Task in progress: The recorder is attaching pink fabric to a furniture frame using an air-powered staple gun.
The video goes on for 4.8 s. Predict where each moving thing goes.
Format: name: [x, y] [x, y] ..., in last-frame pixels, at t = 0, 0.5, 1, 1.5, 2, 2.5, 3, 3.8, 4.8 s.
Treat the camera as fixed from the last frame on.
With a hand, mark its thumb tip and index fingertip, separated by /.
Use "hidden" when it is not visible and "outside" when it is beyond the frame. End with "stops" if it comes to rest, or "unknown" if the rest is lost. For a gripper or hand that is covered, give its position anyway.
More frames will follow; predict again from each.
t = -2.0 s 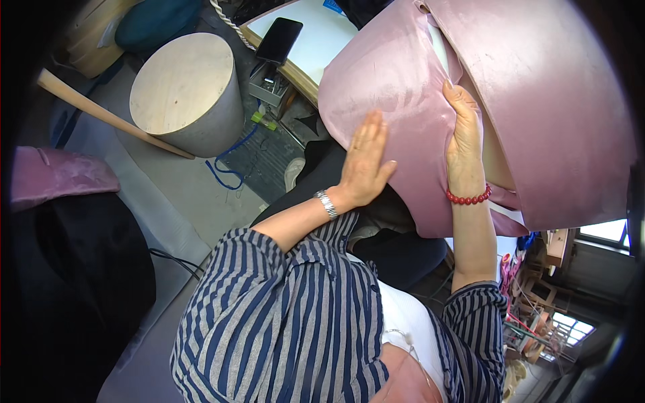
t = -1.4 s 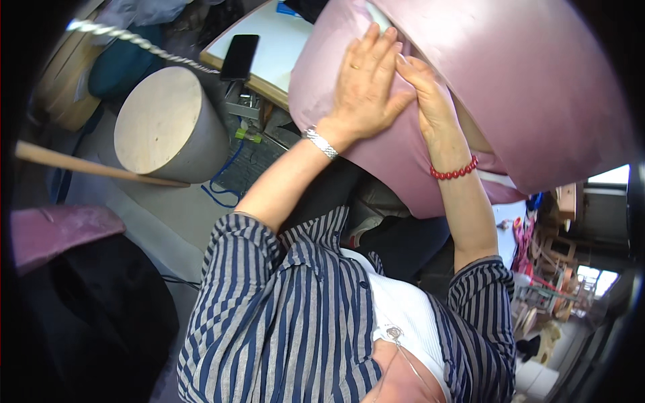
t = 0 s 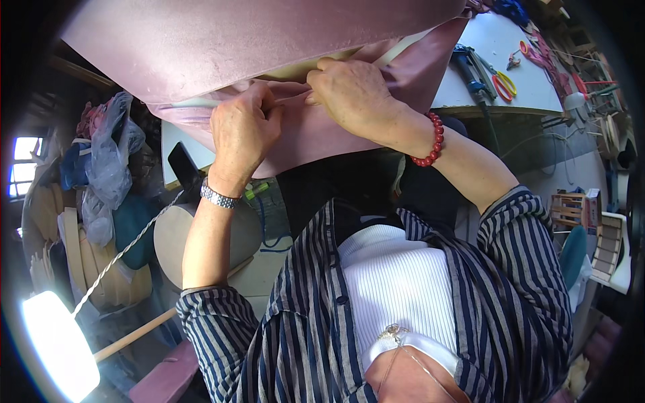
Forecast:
pink velvet fabric cover: [302, 126] [304, 116] [299, 114] [329, 125] [352, 136] [363, 152] [367, 153] [365, 156] [363, 171]
left hand: [277, 108]/[268, 102] [309, 125]/[300, 102] [317, 127]/[296, 99] [347, 136]/[326, 111] [365, 145]/[345, 122] [374, 161]/[358, 139] [380, 159]/[359, 135] [385, 165]/[362, 147] [302, 144]/[299, 130]
right hand: [308, 97]/[323, 86] [328, 88]/[328, 85] [313, 81]/[307, 79] [346, 75]/[330, 70] [350, 99]/[333, 93] [367, 103]/[341, 96] [381, 123]/[369, 116] [388, 158]/[392, 152] [397, 173]/[403, 171]

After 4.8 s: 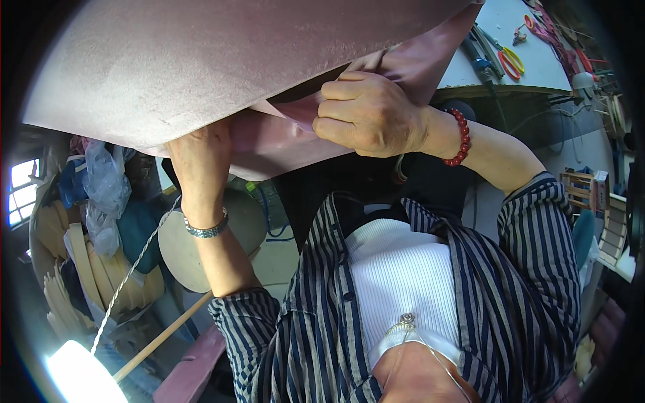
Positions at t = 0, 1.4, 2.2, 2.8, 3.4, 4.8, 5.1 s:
pink velvet fabric cover: [287, 133] [303, 134] [300, 136] [306, 138] [313, 137] stops
left hand: [218, 115]/[211, 99] [290, 135]/[264, 103] [261, 142]/[275, 121] [275, 137]/[262, 151] [287, 154]/[281, 122] [259, 134]/[275, 118] [269, 142]/[279, 130]
right hand: [331, 130]/[337, 125] [338, 111]/[331, 105] [342, 125]/[348, 124] [331, 119]/[337, 108] [341, 112]/[338, 100] [335, 105]/[329, 98] [347, 108]/[337, 109]

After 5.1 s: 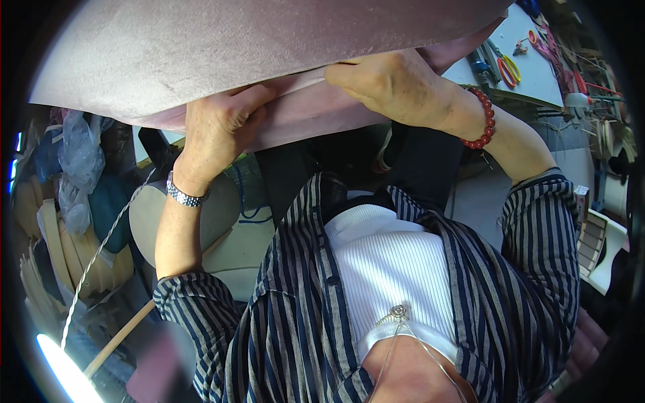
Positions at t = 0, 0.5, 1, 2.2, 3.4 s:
left hand: [258, 107]/[272, 93] [247, 115]/[267, 101] [274, 116]/[280, 89] [253, 118]/[276, 98] [244, 119]/[273, 98]
right hand: [351, 77]/[341, 76] [354, 89]/[336, 86] [365, 87]/[327, 86] [357, 86]/[319, 82] [341, 86]/[344, 88]

